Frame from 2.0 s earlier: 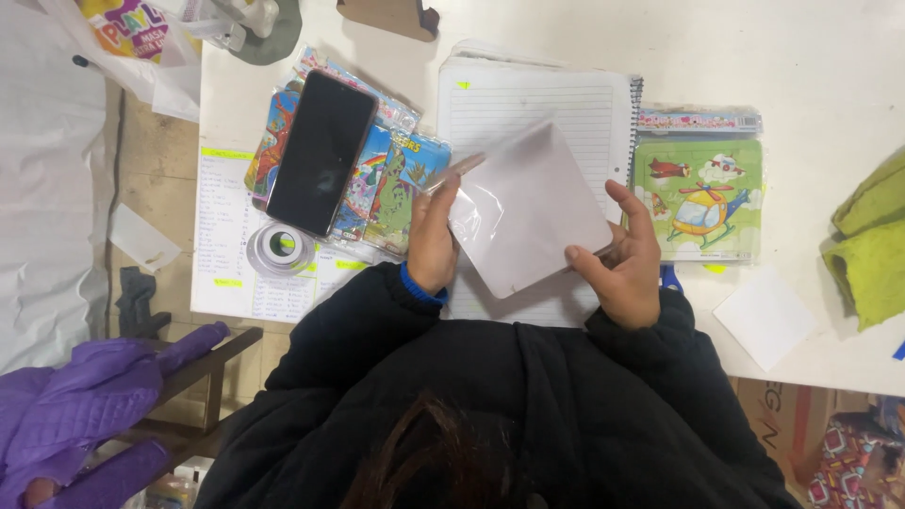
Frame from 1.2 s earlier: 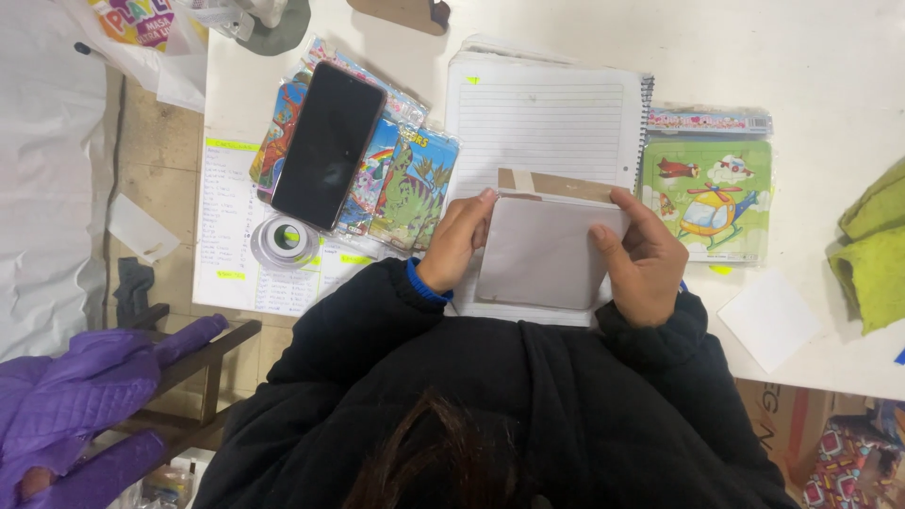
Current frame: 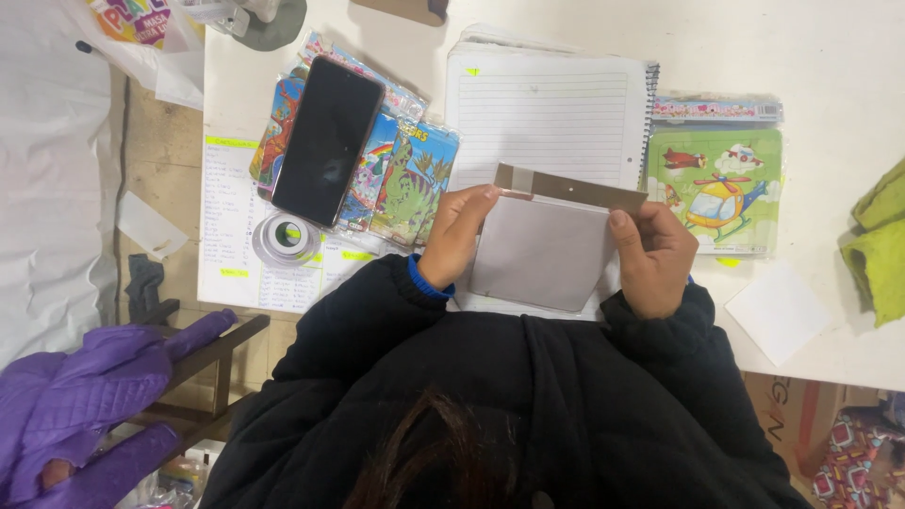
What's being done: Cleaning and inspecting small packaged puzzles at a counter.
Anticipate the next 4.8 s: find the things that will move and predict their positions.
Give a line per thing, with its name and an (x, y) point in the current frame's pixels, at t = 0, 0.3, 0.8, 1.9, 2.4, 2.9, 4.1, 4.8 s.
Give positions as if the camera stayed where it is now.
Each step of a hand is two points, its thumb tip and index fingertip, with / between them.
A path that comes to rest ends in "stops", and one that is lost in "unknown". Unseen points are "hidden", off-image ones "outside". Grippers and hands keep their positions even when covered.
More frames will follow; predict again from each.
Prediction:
packaged red dinosaur puzzle: (552, 243) (554, 250) (550, 219) (541, 196) (555, 212) (573, 185) (581, 222) (591, 221)
left hand: (486, 190)/(503, 214) (508, 202)/(531, 207) (474, 176)/(498, 198) (460, 176)/(489, 182) (486, 221)/(533, 192) (532, 227)/(542, 175) (500, 197)/(506, 197) (535, 255)/(542, 183)
right hand: (621, 215)/(619, 212) (631, 210)/(617, 227) (630, 211)/(632, 192) (585, 227)/(616, 181) (525, 299)/(594, 170) (587, 241)/(575, 225) (640, 215)/(644, 192) (656, 209)/(658, 187)

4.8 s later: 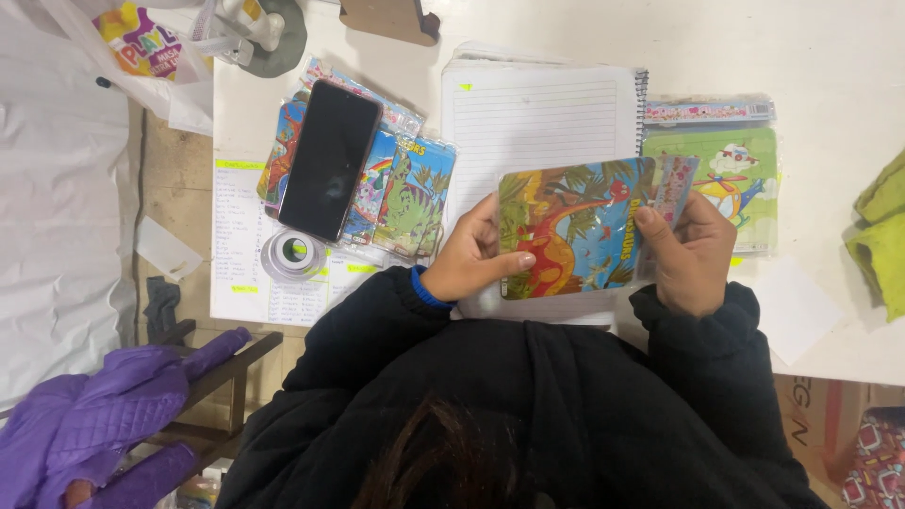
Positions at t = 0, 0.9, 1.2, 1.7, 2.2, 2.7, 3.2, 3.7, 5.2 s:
packaged red dinosaur puzzle: (583, 226) (590, 217) (595, 210) (596, 186) (533, 263) (522, 276) (521, 269) (537, 260) (553, 244)
left hand: (529, 261)/(534, 191) (522, 234)/(517, 232) (513, 220)/(503, 224) (530, 249)/(534, 223) (502, 227)/(526, 201) (523, 259)/(526, 196) (506, 238)/(520, 191) (507, 229)/(523, 199) (498, 210)/(493, 231)
right hand: (646, 212)/(647, 191) (643, 217)/(669, 167) (650, 225)/(666, 205) (652, 209)/(678, 171) (537, 239)/(543, 209) (532, 223)/(533, 208) (529, 192)/(533, 197) (562, 198)/(560, 196) (675, 169)/(677, 165)

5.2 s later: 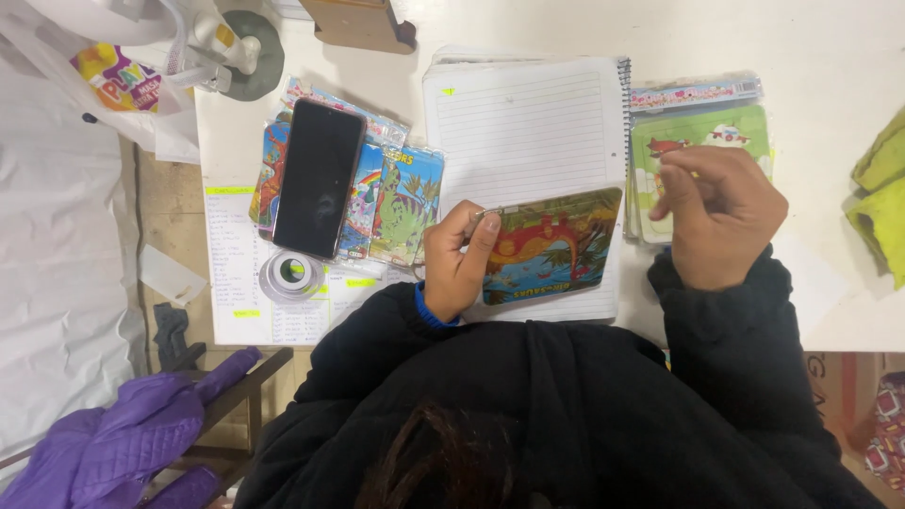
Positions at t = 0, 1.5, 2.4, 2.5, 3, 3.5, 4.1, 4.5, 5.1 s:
packaged red dinosaur puzzle: (552, 247) (552, 274) (530, 204) (532, 204) (539, 202) (535, 206) (539, 215) (544, 225) (558, 221)
left hand: (494, 217)/(490, 238) (520, 258)/(514, 237) (508, 277)/(521, 269) (509, 273)/(522, 268) (513, 273)/(528, 268) (514, 269)/(523, 266) (519, 266)/(519, 264) (522, 264)/(503, 257) (503, 242)/(490, 228)
right hand: (669, 166)/(671, 161) (556, 251)/(547, 254) (541, 283)/(539, 264) (545, 282)/(543, 265) (550, 278)/(539, 262) (557, 270)/(544, 251) (558, 270)/(557, 255) (616, 246)/(618, 251) (680, 180)/(672, 186)

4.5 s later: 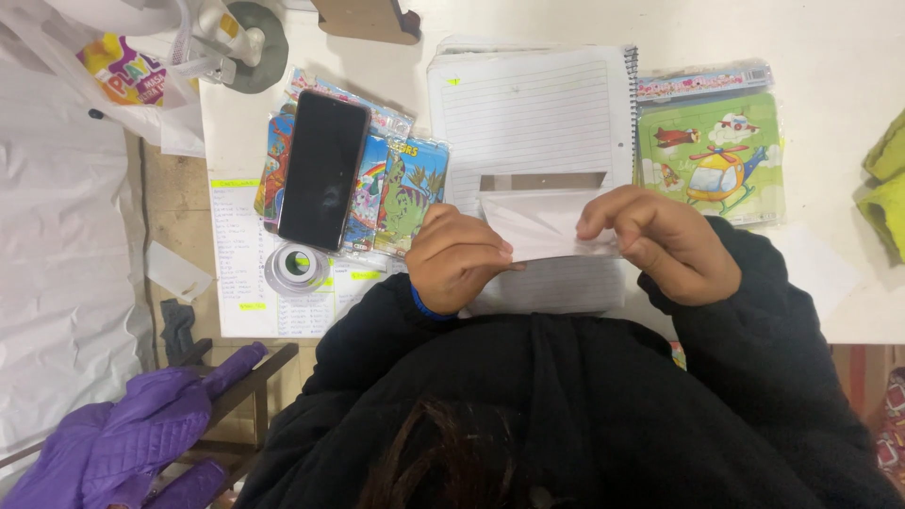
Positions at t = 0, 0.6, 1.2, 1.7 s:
packaged red dinosaur puzzle: (549, 222) (563, 217) (541, 233) (529, 247)
left hand: (526, 261)/(507, 255) (507, 239)/(493, 226) (487, 194)/(480, 170) (524, 233)/(538, 211)
right hand: (622, 242)/(625, 247) (688, 174)/(680, 180) (659, 173)/(684, 138) (546, 224)/(558, 154)

